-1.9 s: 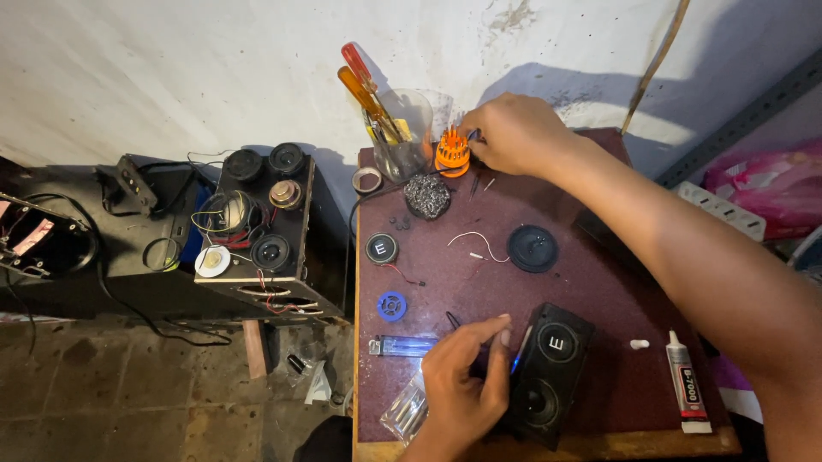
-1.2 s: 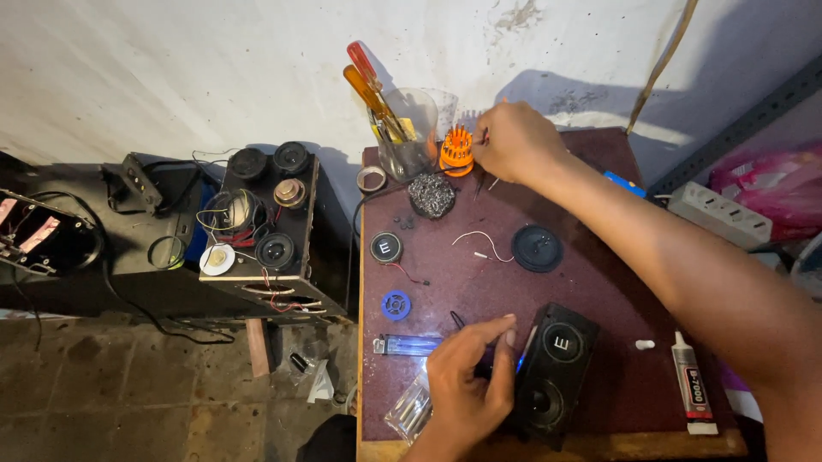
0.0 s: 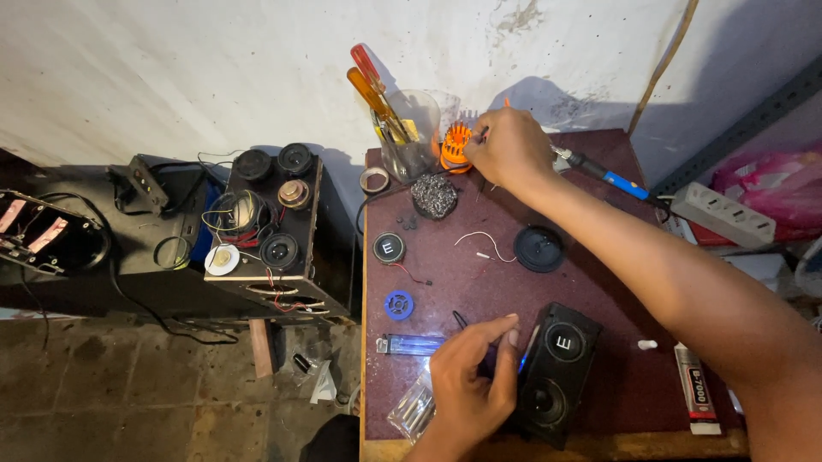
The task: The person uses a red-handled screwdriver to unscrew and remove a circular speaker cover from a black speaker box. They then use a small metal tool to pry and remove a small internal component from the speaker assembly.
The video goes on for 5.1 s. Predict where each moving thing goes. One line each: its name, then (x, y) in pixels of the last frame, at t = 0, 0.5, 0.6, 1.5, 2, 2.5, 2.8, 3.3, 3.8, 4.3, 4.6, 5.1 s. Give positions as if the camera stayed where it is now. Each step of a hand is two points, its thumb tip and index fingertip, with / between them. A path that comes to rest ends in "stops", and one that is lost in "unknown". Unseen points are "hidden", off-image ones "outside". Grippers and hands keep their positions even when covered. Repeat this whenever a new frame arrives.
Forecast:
right hand: (476, 144)/(475, 152) (481, 146)/(476, 157) (478, 146)/(474, 158) (480, 138)/(471, 125) (478, 143)/(448, 130) (466, 151)/(453, 119) (468, 159)/(477, 147) (466, 153)/(469, 158) (471, 151)/(471, 164) (472, 120)/(466, 119) (475, 112)/(478, 122) (466, 109)/(476, 120)

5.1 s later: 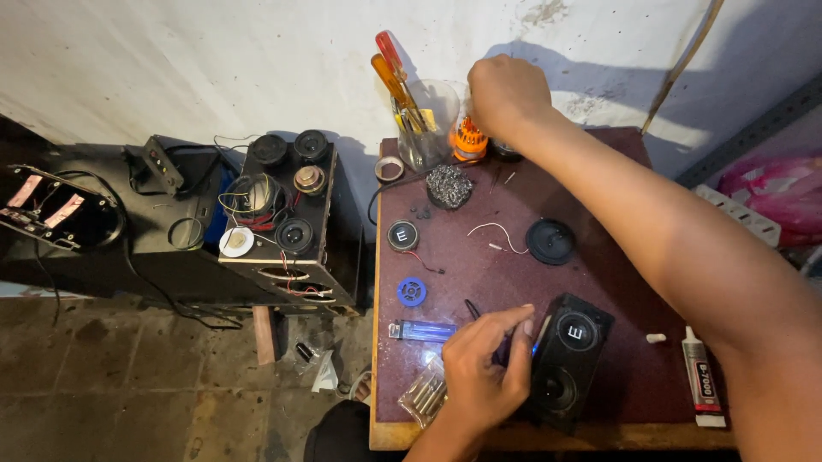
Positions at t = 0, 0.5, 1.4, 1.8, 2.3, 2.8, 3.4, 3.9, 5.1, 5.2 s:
red-handled screwdriver: hidden (610, 158) (687, 455) outside outside outside outside outside (650, 401) (657, 408)
small metal screwdriver bit: hidden (542, 188) (588, 402) (589, 417) hidden hidden hidden hidden (573, 381) (586, 388)
left hand: (525, 325)/(534, 313) (537, 339)/(543, 327) (574, 393)/(585, 393) (580, 412)/(585, 408) (473, 326)/(475, 324) (203, 285)/(211, 270) (261, 290)/(264, 254) (277, 300)/(278, 286) (555, 384)/(559, 377) (573, 392)/(586, 388)
right hand: (485, 101)/(494, 112) (550, 178)/(554, 185) (594, 413)/(602, 399) (599, 423)/(601, 437) outside outside outside outside (600, 377)/(593, 367) (591, 392)/(587, 373)

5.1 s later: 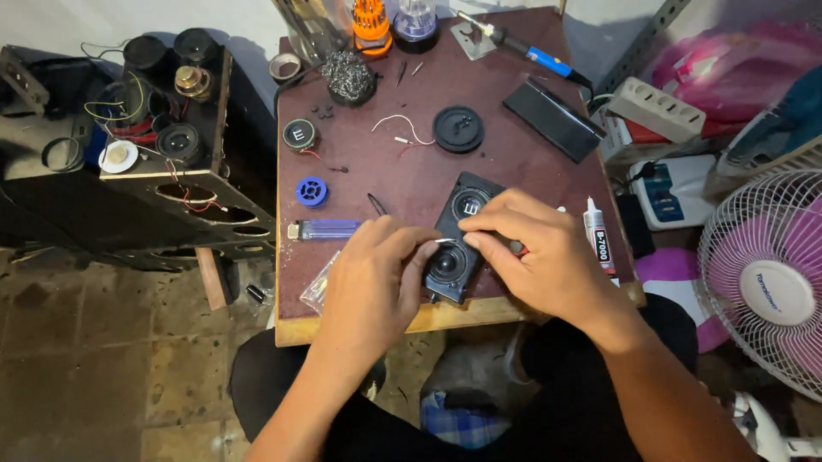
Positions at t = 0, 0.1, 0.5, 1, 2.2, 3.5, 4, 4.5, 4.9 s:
red-handled screwdriver: (516, 248) (522, 252) (559, 211) (502, 195) (420, 220) (442, 233) stops
small metal screwdriver bit: (446, 240) (454, 242) (494, 203) (506, 150) (468, 248) stops
left hand: (428, 246)/(436, 241) (439, 246)/(454, 242) (484, 235)/(477, 194) (514, 201)/(511, 170) (435, 237)/(429, 236) (454, 239)/(448, 228) stops
right hand: (470, 232)/(463, 222) (462, 248)/(456, 228) (501, 206)/(503, 200) (512, 157)/(513, 140) (476, 243)/(465, 241) (483, 254)/(486, 254) (486, 250)/(492, 254) (485, 252)/(487, 251) (483, 251)/(481, 242)

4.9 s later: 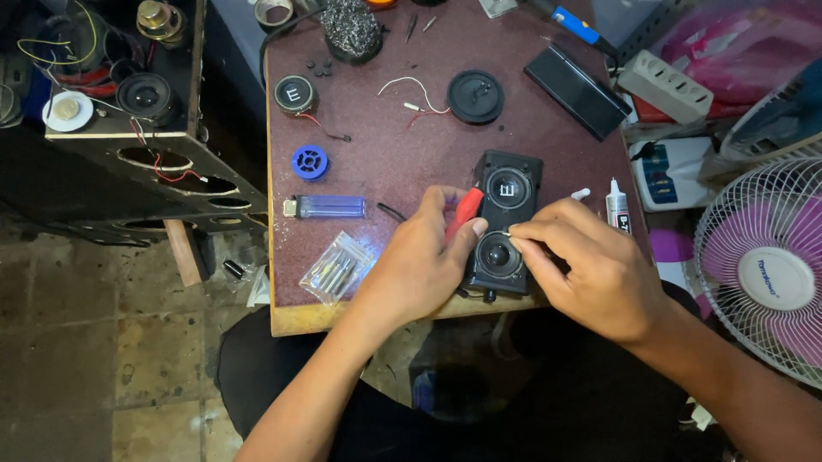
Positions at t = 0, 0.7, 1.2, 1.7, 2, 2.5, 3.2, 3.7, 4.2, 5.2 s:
red-handled screwdriver: (464, 213) (465, 212) (463, 212) (464, 213) (465, 213) (466, 212) (463, 213) (488, 195) (496, 205) (421, 198)
small metal screwdriver bit: (506, 235) (506, 231) (515, 231) (505, 230) (505, 230) (505, 230) (516, 230) (540, 217) (522, 213) (484, 205)
left hand: (480, 222)/(468, 206) (481, 224)/(467, 203) (480, 222)/(468, 204) (481, 223)/(467, 205) (481, 223)/(469, 205) (483, 224)/(468, 206) (480, 224)/(469, 205) (482, 198)/(507, 202) (411, 156)/(485, 171) (460, 200)/(455, 202)
right hand: (517, 237)/(515, 227) (513, 233)/(523, 236) (532, 226)/(521, 220) (519, 231)/(513, 225) (515, 235)/(514, 230) (513, 233)/(519, 236) (527, 231)/(525, 226) (551, 214)/(540, 212) (527, 207)/(522, 204) (497, 203)/(496, 198)

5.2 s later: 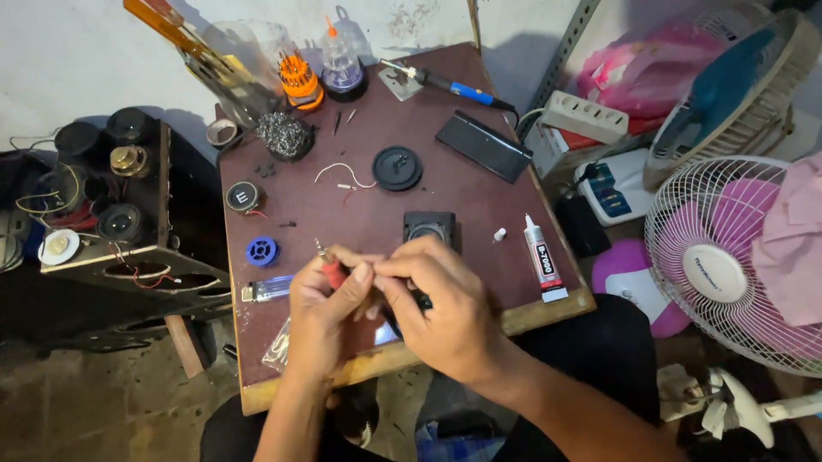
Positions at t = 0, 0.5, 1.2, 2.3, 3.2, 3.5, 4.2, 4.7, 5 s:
red-handled screwdriver: (333, 271) (261, 254) (272, 258) (286, 260) stops
small metal screwdriver bit: (378, 269) (302, 244) (314, 245) (326, 247) stops
left hand: (365, 266)/(366, 268) (286, 232)/(308, 235) (297, 230)/(316, 237) (309, 230)/(329, 237) stops
right hand: (375, 269)/(372, 266) (435, 189)/(428, 188) (436, 184)/(431, 178) (447, 256)/(437, 256) (423, 280)/(413, 283) (423, 281)/(413, 281) (424, 279)/(414, 280) (422, 278)/(420, 277) (420, 279)/(432, 280)

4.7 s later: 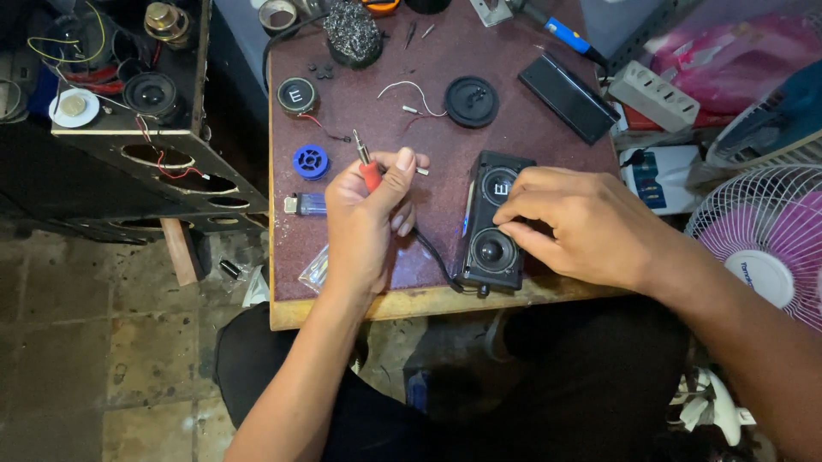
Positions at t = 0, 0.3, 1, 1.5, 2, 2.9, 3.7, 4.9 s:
red-handled screwdriver: (371, 175) (371, 174) (376, 177) (407, 197) (427, 208) (587, 175) (610, 193) (558, 202)
small metal screwdriver bit: (421, 171) (421, 171) (428, 175) (463, 198) (478, 218) (465, 219) (460, 238) hidden
left hand: (410, 146)/(423, 160) (409, 148)/(425, 161) (416, 150)/(428, 163) (453, 183)/(464, 195) (477, 203)/(473, 215) (472, 204)/(475, 199) (469, 229)/(500, 215) (480, 234)/(492, 225)
right hand: (506, 224)/(502, 223) (503, 225)/(514, 228) (508, 220)/(506, 224) (498, 217)/(495, 193) (487, 204)/(479, 174) (635, 132)/(615, 129) (601, 186)/(600, 174) (549, 198)/(547, 185)

